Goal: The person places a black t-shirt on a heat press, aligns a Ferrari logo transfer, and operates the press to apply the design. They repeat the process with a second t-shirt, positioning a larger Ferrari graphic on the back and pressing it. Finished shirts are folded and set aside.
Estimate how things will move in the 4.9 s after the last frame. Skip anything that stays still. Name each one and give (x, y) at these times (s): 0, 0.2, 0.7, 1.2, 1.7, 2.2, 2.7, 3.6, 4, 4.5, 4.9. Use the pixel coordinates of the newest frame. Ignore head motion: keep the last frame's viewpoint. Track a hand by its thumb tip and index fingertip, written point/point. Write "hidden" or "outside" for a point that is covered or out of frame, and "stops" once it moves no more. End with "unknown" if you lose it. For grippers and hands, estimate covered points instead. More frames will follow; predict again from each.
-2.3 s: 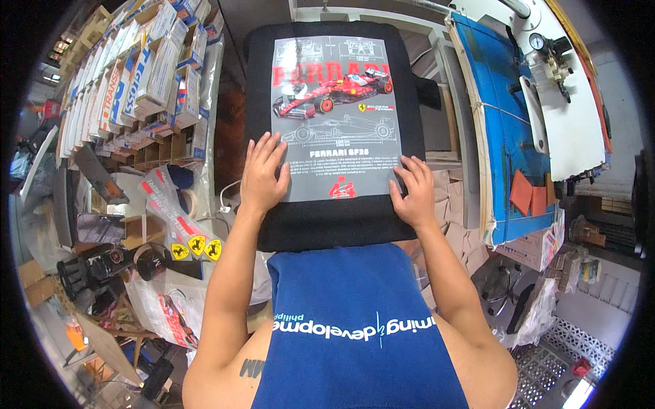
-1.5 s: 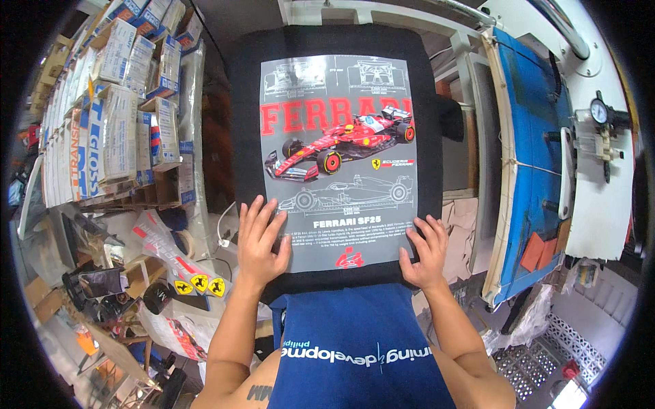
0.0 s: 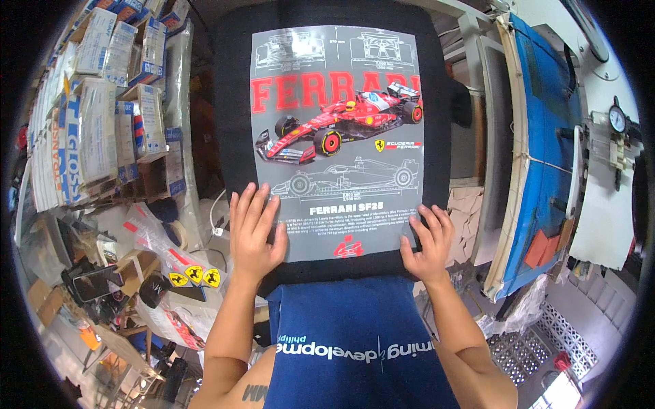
Ferrari car transfer sheet: (339, 143) (341, 160) (348, 205) (347, 202) (343, 158) (342, 155) (343, 150) (308, 148) hidden hidden hidden
blue and white heat press head: (568, 158) (568, 158) (568, 158) (568, 158) (568, 158) (568, 158) (553, 146) (491, 172) (408, 179) (382, 191) (356, 149)
left hand: (277, 226)/(276, 198) (278, 215)/(278, 190) (279, 196)/(281, 174) (276, 192)/(273, 169) (275, 198)/(274, 177) (280, 207)/(277, 183) (286, 201)/(276, 174) (223, 214)/(219, 206) (224, 260)/(219, 256) (261, 272)/(258, 266) (304, 295)/(303, 289)
right hand: (405, 237)/(412, 219) (406, 229)/(414, 213) (404, 214)/(413, 198) (404, 209)/(411, 192) (404, 217)/(412, 201) (404, 221)/(413, 205) (574, 235)/(572, 239) (491, 278)/(562, 295) (386, 314)/(495, 352) (373, 361)/(422, 374) (331, 311)/(345, 284)

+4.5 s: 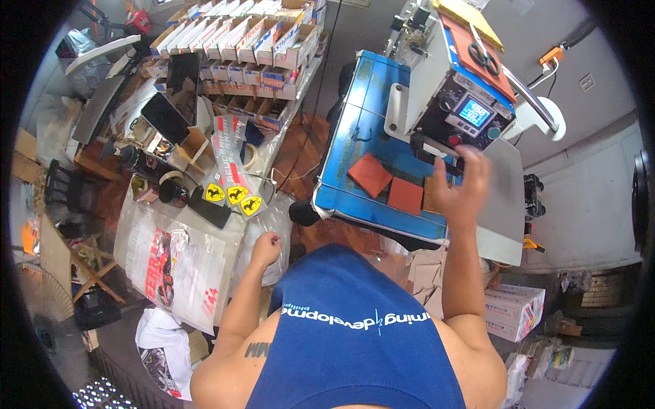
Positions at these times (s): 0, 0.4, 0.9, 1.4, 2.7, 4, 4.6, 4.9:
blue and white heat press head: (425, 118) (438, 128) (443, 125) (437, 120) (455, 132) (437, 121) (442, 119) (441, 118)
left hand: (279, 242)/(278, 238) (319, 264)/(317, 263) (423, 172)/(434, 159) (424, 183)/(437, 164) (454, 209)/(468, 195) (511, 259)/(525, 249) (263, 244)/(263, 242) (284, 296)/(284, 298)
right hand: (431, 159)/(457, 143) (400, 158)/(407, 150) (385, 148)/(386, 147) (380, 150)/(380, 144) (399, 166)/(411, 152) (410, 163)/(423, 159) (393, 163)/(411, 158) (395, 158)/(414, 160)

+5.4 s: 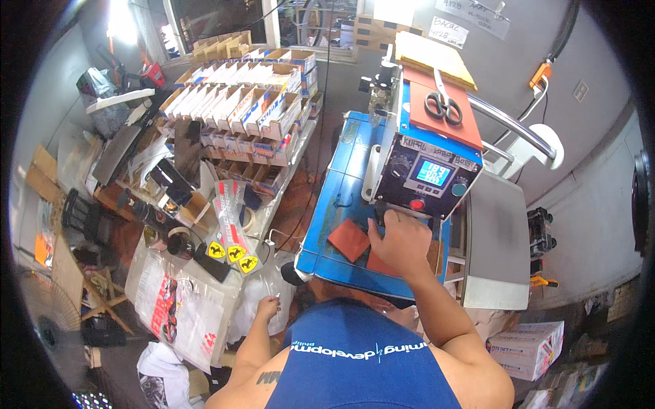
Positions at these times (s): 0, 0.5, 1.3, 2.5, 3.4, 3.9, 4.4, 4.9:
black t-shirt with Ferrari graphic: (292, 273) (292, 273) (292, 273) (373, 223) (314, 305) hidden outside outside
Ferrari car transfer sheet: hidden hidden hidden (384, 195) (362, 219) outside outside outside
blue and white heat press head: (404, 179) (401, 179) (395, 176) (512, 212) (490, 237) stops
left hand: (277, 300)/(279, 301) (286, 321)/(286, 324) (284, 300)/(283, 305) (286, 278)/(291, 266) (215, 311)/(221, 295) unknown
right hand: (371, 223)/(388, 225) (374, 221)/(390, 227) (378, 222)/(396, 234) (537, 239)/(539, 249) (523, 154)/(510, 146) unknown

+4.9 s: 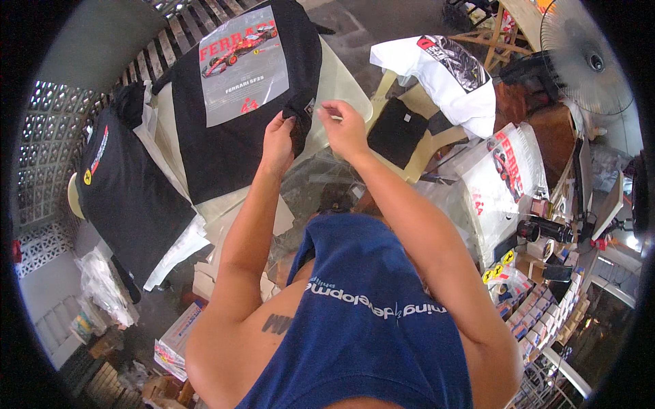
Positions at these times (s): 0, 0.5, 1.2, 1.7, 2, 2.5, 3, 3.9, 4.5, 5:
black t-shirt with Ferrari graphic: (244, 102) (248, 101) (254, 101) (256, 103) (275, 97) (334, 103) (334, 103) (334, 103) hidden hidden
plain black t-shirt: (397, 132) (397, 132) (397, 132) (397, 132) (397, 132) (397, 132) (416, 163) (350, 352) (310, 333) (404, 353)
left hand: (294, 117)/(300, 109) (296, 124)/(303, 117) (294, 133)/(302, 115) (294, 131)/(302, 116) (321, 145)/(326, 140) (373, 143)/(361, 141) (394, 181)/(390, 175) (348, 333)/(357, 336) (321, 341)/(329, 337) (458, 317)/(458, 321)
right hand: (317, 110)/(323, 105) (320, 111)/(323, 111) (323, 114)/(320, 118) (329, 120)/(326, 124) (390, 168)/(389, 171) (390, 258)/(392, 256) (377, 265)/(376, 267) (336, 344)/(345, 348) (290, 304)/(292, 313) (345, 362)/(350, 365)

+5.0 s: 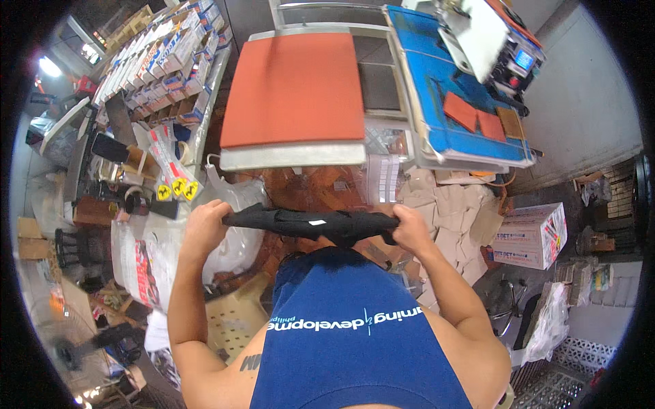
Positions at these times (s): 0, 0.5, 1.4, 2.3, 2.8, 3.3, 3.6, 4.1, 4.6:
plain black t-shirt: (312, 225) (270, 182) (299, 113) (294, 125) stops
small orange silicone pad: (461, 111) (461, 111) (461, 111) (461, 111) (468, 107) (256, 100) (275, 56) hidden hidden
left hand: (229, 221)/(230, 216) (191, 188)/(191, 179) (226, 128)/(239, 136) (211, 172)/(210, 173) (216, 132)/(217, 127) (248, 95)/(251, 90) (262, 51)/(266, 48) (283, 77)/(283, 74) (280, 79)/(277, 77)
right hand: (392, 225)/(390, 217) (402, 214)/(408, 200) (378, 110)/(373, 120) (385, 140)/(392, 140) (458, 107)/(478, 111) (301, 90)/(302, 83) (304, 85)/(307, 79) (302, 78)/(303, 71) (304, 76)/(306, 73)

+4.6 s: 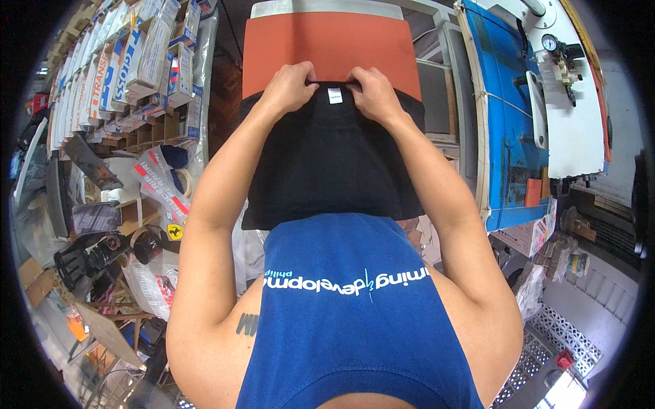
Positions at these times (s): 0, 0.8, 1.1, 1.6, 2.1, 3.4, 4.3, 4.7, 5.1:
small neck label transfer: hidden hidden hidden hidden hidden hidden hidden (229, 157) (339, 140)
left hand: (314, 85)/(308, 80) (317, 129)/(318, 91) (314, 98)/(308, 74) (74, 94)/(73, 96) (76, 79)/(79, 93) (70, 99)/(70, 95) (59, 105)/(59, 109) (197, 154)/(222, 155) (314, 138)/(312, 132)
right hand: (350, 85)/(351, 80) (346, 123)/(350, 95) (325, 103)/(331, 84) (331, 103)/(342, 87) (333, 105)/(344, 89) (333, 104)/(343, 88) (330, 104)/(340, 86) (345, 133)/(350, 127) (352, 146)/(354, 145)

